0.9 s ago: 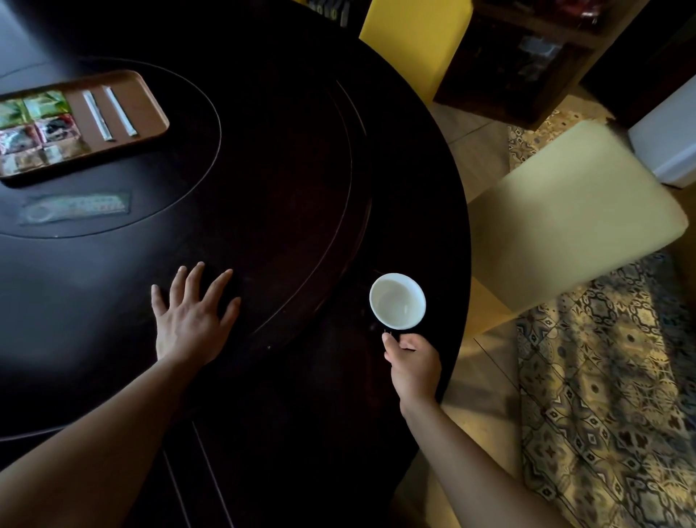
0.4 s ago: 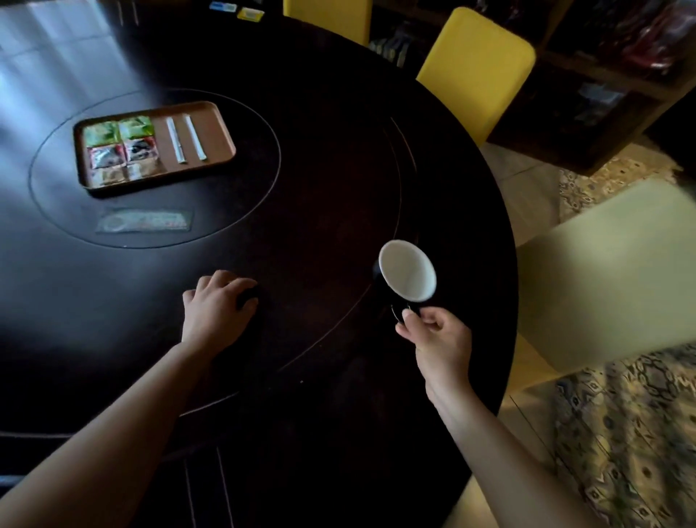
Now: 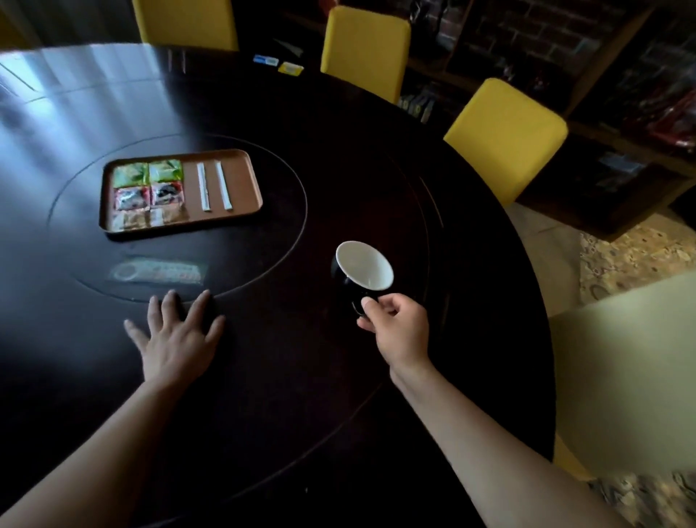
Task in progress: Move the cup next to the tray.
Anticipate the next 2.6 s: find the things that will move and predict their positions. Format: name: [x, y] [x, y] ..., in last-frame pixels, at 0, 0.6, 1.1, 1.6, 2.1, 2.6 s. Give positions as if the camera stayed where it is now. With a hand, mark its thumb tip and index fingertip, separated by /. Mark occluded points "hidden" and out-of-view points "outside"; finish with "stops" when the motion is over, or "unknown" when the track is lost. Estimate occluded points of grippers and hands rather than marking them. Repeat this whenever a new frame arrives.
black cup with white interior: [361, 272] [284, 179] [281, 179] [275, 173] stops
right hand: [366, 300]/[369, 312] [292, 196]/[295, 202] [288, 194]/[292, 201] [281, 189]/[285, 204] [278, 188]/[285, 204] [281, 186]/[281, 196]

